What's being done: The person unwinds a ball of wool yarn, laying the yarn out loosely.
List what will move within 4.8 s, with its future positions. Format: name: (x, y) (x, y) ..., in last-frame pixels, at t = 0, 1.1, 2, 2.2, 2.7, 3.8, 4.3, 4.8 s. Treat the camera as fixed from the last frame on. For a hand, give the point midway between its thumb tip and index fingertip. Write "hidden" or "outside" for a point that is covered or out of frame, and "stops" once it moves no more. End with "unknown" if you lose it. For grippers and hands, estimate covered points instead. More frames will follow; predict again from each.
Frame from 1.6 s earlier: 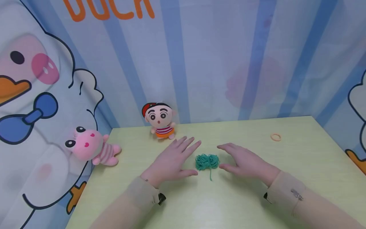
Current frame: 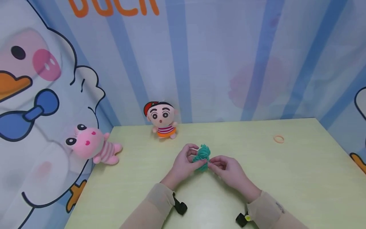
green ball of yarn: (202, 157) (197, 162) (193, 159) (193, 158) (193, 160) (190, 160) (190, 159) (195, 162)
right hand: (206, 160) (213, 158) (221, 156) (224, 155) (229, 155) (245, 152) (246, 156) (212, 156)

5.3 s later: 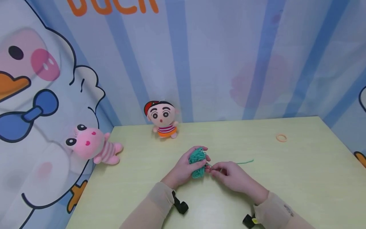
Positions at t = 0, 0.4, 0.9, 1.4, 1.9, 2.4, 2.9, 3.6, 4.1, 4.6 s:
green ball of yarn: (198, 163) (196, 161) (195, 159) (192, 157) (193, 156) (194, 157) (193, 158) (189, 155) (191, 156) (195, 156)
left hand: (204, 152) (202, 149) (200, 151) (198, 147) (199, 147) (201, 149) (200, 150) (196, 147) (198, 147) (202, 148)
right hand: (208, 167) (220, 158) (235, 153) (252, 149) (237, 149) (205, 168) (224, 155) (254, 149) (237, 148) (203, 168)

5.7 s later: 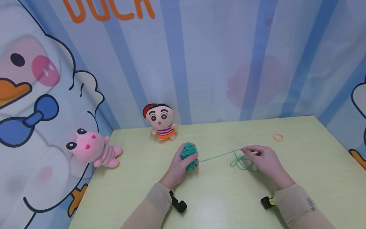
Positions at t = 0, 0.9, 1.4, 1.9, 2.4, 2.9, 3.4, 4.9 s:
right hand: (236, 147) (234, 145) (202, 164) (212, 160) (231, 149) (251, 148) (247, 147) (229, 148)

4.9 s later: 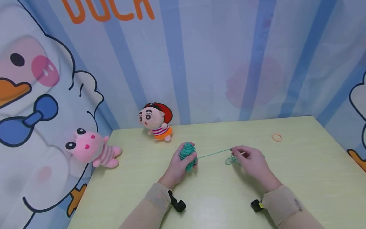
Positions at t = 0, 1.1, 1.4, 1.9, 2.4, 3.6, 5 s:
right hand: (227, 147) (221, 149) (204, 159) (215, 156) (237, 146) (208, 154) (239, 144)

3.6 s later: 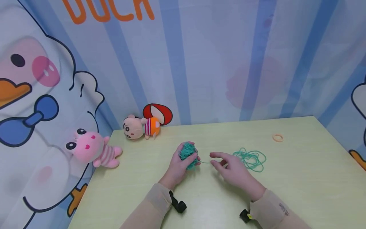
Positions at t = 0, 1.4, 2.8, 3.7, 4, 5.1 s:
right hand: (208, 154) (240, 144) (202, 162) (236, 143) (245, 143) (203, 158)

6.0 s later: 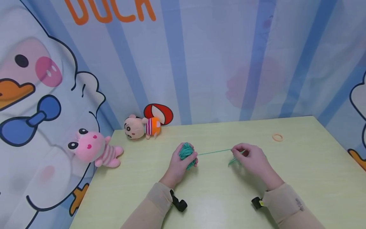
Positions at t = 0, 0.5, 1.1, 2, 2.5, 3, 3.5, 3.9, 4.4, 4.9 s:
right hand: (228, 148) (247, 145) (254, 149) (203, 158) (224, 146) (244, 142) (258, 150) (233, 147) (195, 157) (201, 154)

